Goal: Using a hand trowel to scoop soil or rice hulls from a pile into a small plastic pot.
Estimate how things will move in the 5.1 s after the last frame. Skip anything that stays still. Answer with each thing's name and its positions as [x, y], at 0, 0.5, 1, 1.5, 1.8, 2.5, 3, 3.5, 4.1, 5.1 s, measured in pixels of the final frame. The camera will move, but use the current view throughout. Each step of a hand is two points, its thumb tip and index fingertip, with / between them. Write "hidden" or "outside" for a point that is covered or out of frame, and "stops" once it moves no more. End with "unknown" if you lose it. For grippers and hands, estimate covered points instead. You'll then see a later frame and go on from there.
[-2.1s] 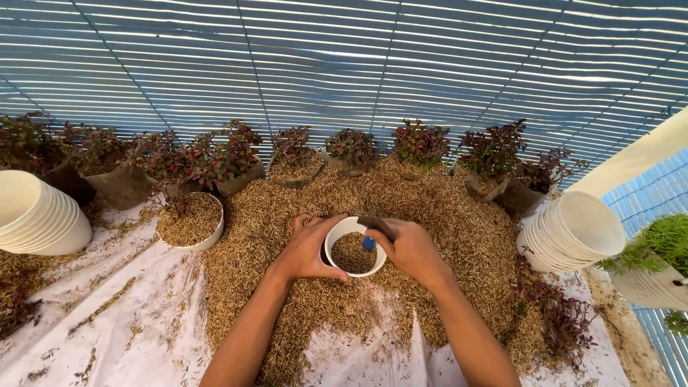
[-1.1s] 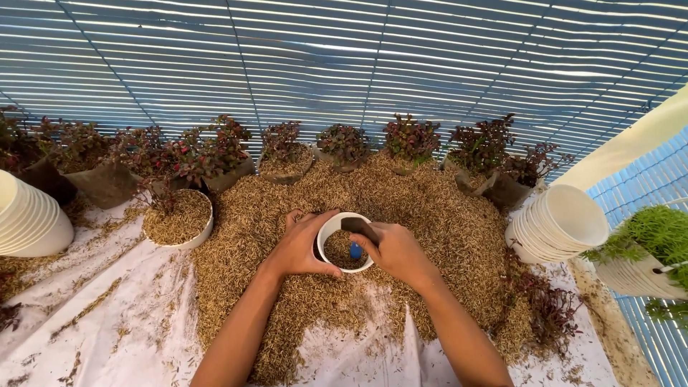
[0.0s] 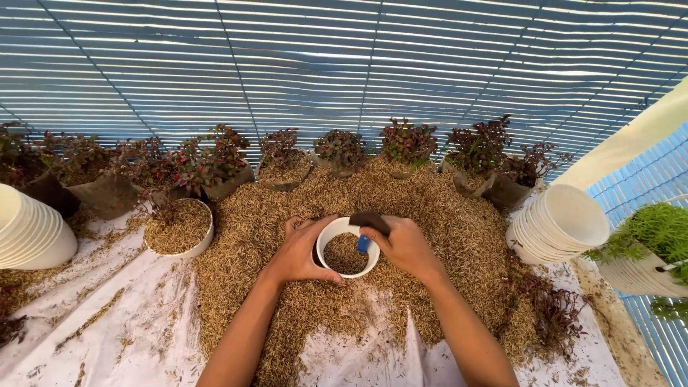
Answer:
black hand trowel with blue handle: [368, 229] [440, 212] [450, 225] [419, 219] [408, 217] [409, 217] [395, 223] [381, 237] [389, 188] [366, 234]
right hand: [358, 229]/[376, 249] [432, 221]/[432, 202] [452, 216]/[464, 215] [417, 214]/[434, 222] [405, 211]/[422, 226] [402, 219]/[425, 237] [391, 226]/[411, 240] [386, 246]/[414, 232] [378, 194]/[375, 205] [357, 233]/[355, 232]

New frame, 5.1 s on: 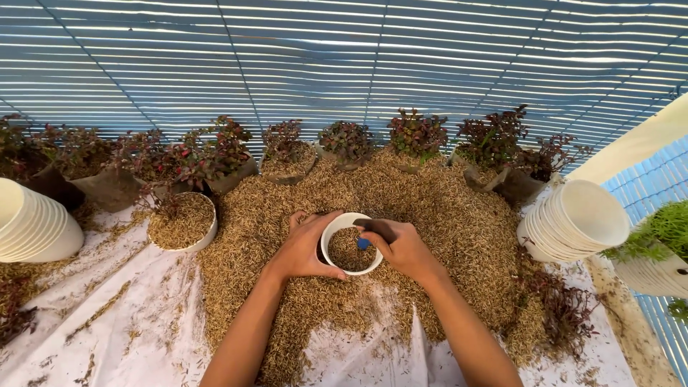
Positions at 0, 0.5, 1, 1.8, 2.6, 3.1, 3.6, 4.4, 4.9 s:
right hand: [363, 231]/[361, 229] [359, 239]/[351, 236] [361, 232]/[355, 225] [361, 244]/[371, 259] [362, 239]/[368, 248] [351, 241]/[355, 248] [361, 234]/[369, 250] [371, 230]/[377, 241] [361, 233]/[354, 229]

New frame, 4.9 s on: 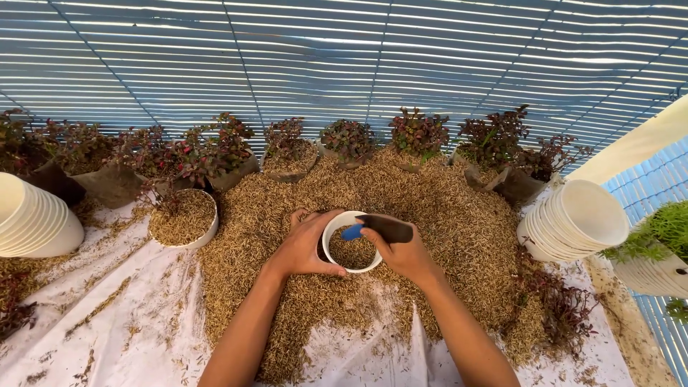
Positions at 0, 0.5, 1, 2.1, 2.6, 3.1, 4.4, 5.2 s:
right hand: [363, 231]/[356, 228] [359, 242]/[352, 241] [370, 236]/[367, 242] [374, 226]/[368, 222] [358, 235]/[350, 227] [356, 230]/[351, 221] [357, 234]/[352, 232] [365, 231]/[377, 249]

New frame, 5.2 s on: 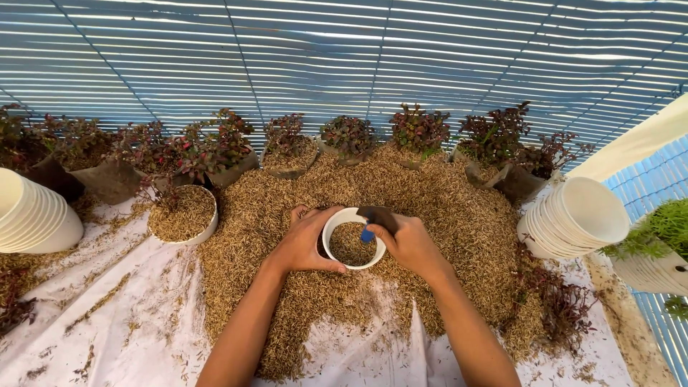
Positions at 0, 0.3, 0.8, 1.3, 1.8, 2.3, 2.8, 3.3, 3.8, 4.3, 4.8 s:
black hand trowel with blue handle: [375, 223] [367, 221] [426, 214] [420, 240] [426, 209] [459, 227] [424, 215] [431, 208] [393, 237] [409, 221] [382, 215]
right hand: [366, 227]/[378, 245] [362, 230]/[374, 245] [441, 219]/[442, 224] [437, 245]/[437, 249] [432, 214]/[438, 210] [457, 236]/[468, 242] [419, 219]/[434, 237] [430, 207]/[440, 231] [396, 235]/[410, 245] [412, 225]/[433, 232] [362, 213]/[359, 208]

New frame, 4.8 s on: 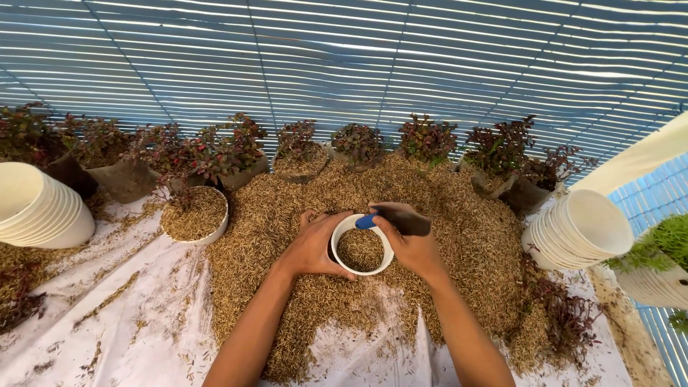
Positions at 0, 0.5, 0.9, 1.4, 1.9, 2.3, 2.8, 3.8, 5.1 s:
black hand trowel with blue handle: [393, 220] [387, 227] [392, 232] [387, 243] [383, 235] [399, 228] [374, 242] [394, 234] [379, 236]
right hand: [374, 218]/[371, 212] [375, 229]/[372, 224] [379, 233]/[374, 225] [372, 246]/[369, 240] [370, 238]/[364, 230] [386, 230]/[384, 225] [361, 243]/[356, 235] [383, 235]/[384, 233] [365, 234]/[368, 243]

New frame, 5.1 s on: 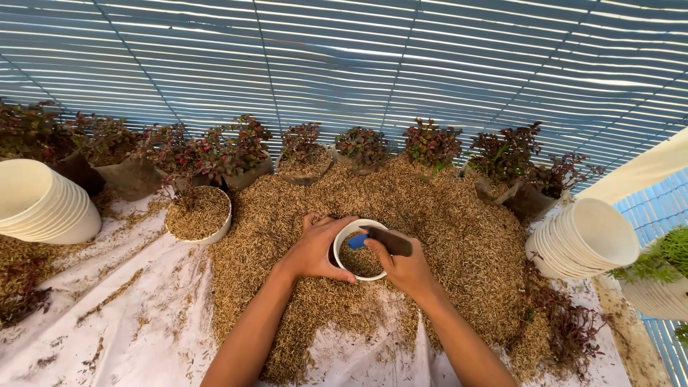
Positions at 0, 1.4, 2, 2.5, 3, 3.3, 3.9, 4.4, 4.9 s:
black hand trowel with blue handle: [380, 240] [386, 240] [394, 236] [391, 235] [391, 241] [380, 244] [445, 194] [426, 254] [486, 233]
right hand: [365, 238]/[368, 246] [376, 248]/[388, 262] [380, 233]/[388, 248] [383, 236]/[380, 226] [379, 244]/[394, 263] [362, 241]/[376, 259] [439, 200]/[429, 212] [436, 259]/[440, 265] [491, 237]/[499, 241]

